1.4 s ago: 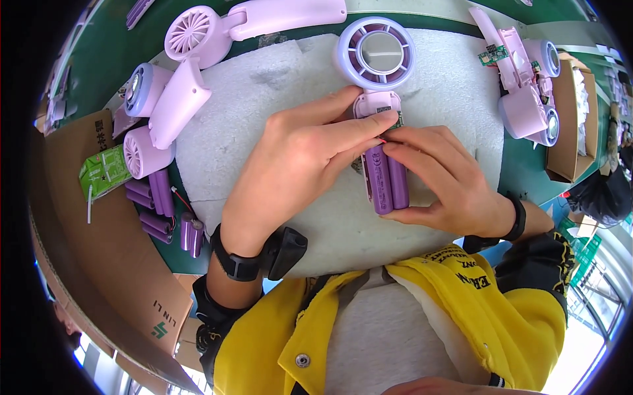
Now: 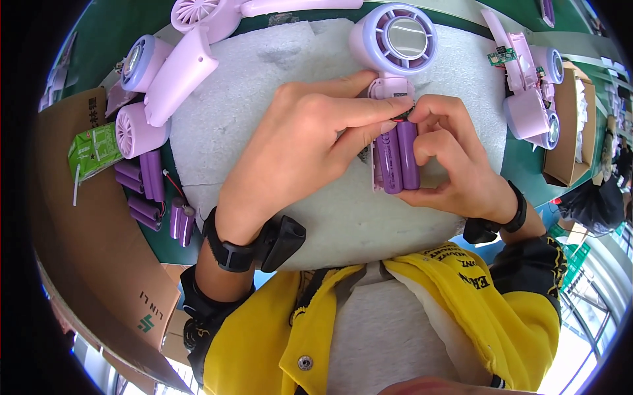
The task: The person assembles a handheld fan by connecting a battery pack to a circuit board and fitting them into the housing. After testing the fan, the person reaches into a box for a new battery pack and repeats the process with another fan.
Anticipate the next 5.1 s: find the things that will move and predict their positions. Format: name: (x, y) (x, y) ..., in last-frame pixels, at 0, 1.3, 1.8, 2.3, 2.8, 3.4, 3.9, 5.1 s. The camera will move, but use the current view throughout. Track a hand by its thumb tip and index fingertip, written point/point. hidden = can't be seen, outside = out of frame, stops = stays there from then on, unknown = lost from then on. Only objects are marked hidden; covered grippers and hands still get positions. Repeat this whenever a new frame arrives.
lilac handheld fan with open handle: (394, 84) (414, 73) (431, 108) (417, 120) outside stops
purple two-cell battery pack: (398, 157) (415, 134) (429, 195) (411, 205) outside stops
lilac handheld fan with open handle: (242, 8) (242, 8) (242, 8) (242, 8) (242, 8) (426, 74) (404, 88) (416, 114)
purple two-cell battery pack: (182, 221) (182, 221) (182, 221) (182, 221) (182, 221) (182, 221) (182, 221) (504, 94)
small green circuit board: hidden hidden outside outside hidden hidden hidden (369, 131)
small green circuit board: (401, 113) (399, 106) (396, 129) (397, 130) outside hidden hidden hidden
left hand: (372, 130)/(400, 102) (370, 152)/(399, 95) (389, 158)/(406, 109) (386, 156)/(406, 108) (409, 117)/(399, 103) (437, 83)/(408, 58) (403, 114)/(404, 85) (372, 150)/(384, 130)
right hand: (398, 183)/(415, 158) (397, 185)/(413, 142) (399, 141)/(397, 129) (404, 176)/(400, 142) (409, 29)/outside (476, 93)/(459, 53) (261, 214)/(225, 193) (486, 128)/(480, 72)

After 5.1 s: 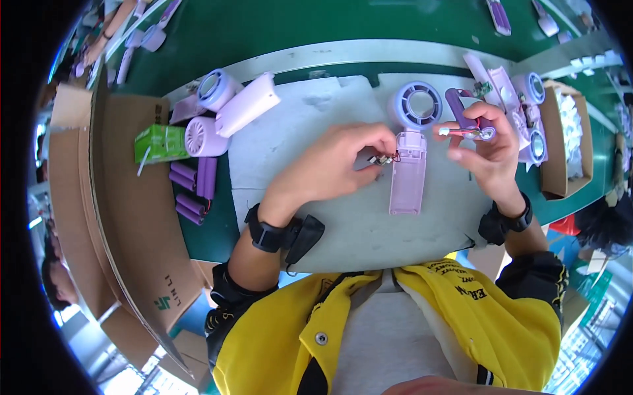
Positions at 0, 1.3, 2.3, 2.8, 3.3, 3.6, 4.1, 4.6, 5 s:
purple two-cell battery pack: (465, 113) (424, 172) (428, 159) (440, 155) (440, 156) (440, 157) (441, 157) (437, 161) (438, 165)
small green circuit board: (381, 159) (386, 160) (392, 151) (388, 153) (385, 158) (390, 154) (399, 153) (411, 155) (414, 152)
left hand: (383, 174)/(392, 157) (397, 179)/(391, 163) (396, 183)/(395, 169) (393, 179)/(400, 166) (385, 177)/(395, 145) (382, 176)/(392, 145) (386, 168)/(405, 143) (387, 170)/(409, 141) (389, 165)/(405, 144)
right hand: (467, 147)/(462, 104) (411, 178)/(412, 163) (403, 184)/(410, 171) (412, 178)/(410, 170) (414, 177)/(407, 169) (414, 175)/(408, 168) (414, 174)/(413, 166) (413, 166)/(416, 139) (414, 166)/(414, 137)

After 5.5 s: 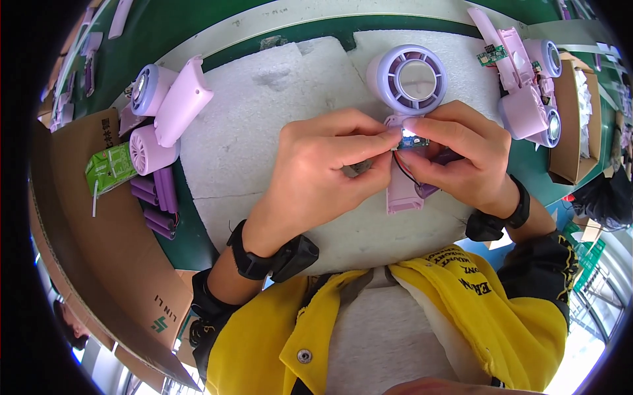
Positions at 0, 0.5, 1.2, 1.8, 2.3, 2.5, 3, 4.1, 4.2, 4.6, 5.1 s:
lilac handheld fan with open handle: (405, 120) (405, 120) (405, 120) (404, 119) (381, 107) (380, 108) (368, 103) (382, 100) stops
purple two-cell battery pack: (438, 170) (439, 178) (438, 178) (436, 172) (429, 147) (430, 146) (416, 139) (437, 137) (438, 139) (429, 144) (434, 135)
small green circuit board: (411, 140) (407, 140) (406, 140) (402, 140) (379, 126) (379, 127) (364, 123) (382, 119) stops
small white adhesive backing paper: hidden hidden hidden hidden (444, 148) (440, 151) (425, 141) (447, 133) (446, 138) (436, 149) (538, 13)
left hand: (377, 154)/(399, 134) (374, 156)/(398, 130) (383, 154)/(406, 121) (371, 142)/(412, 127) (363, 142)/(389, 118) (362, 144)/(388, 119) (350, 139)/(373, 114) (366, 135)/(390, 110) stops
right hand: (405, 150)/(406, 122) (417, 147)/(418, 127) (418, 145)/(420, 128) (421, 153)/(426, 127) (447, 164)/(447, 148) (444, 170)/(446, 158) (432, 167)/(433, 156) (468, 141)/(466, 129) (470, 141)/(469, 127) (446, 158)/(449, 150) (519, 57)/(526, 30)

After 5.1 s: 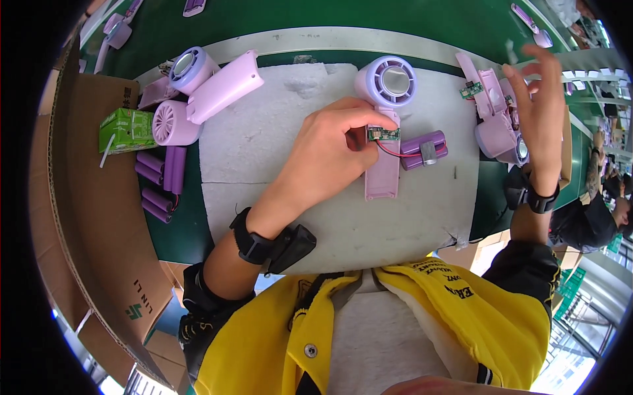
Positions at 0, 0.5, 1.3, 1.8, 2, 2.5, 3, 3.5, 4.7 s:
purple two-cell battery pack: (423, 150) (425, 178) (428, 187) (390, 182) (389, 182) (385, 180) (385, 177) (389, 171) (388, 170)
left hand: (369, 147)/(389, 128) (366, 152)/(391, 129) (368, 151)/(386, 127) (370, 150)/(388, 128) (369, 149)/(390, 127) (368, 151)/(391, 127) (370, 149)/(395, 127) (374, 150)/(398, 126) (388, 158)/(407, 115)
right hand: (495, 90)/(502, 67) (434, 197)/(418, 164) (440, 220)/(410, 163) (393, 216)/(389, 162) (393, 217)/(389, 162) (390, 214)/(388, 169) (390, 209)/(395, 176) (397, 196)/(398, 154) (399, 188)/(394, 142)

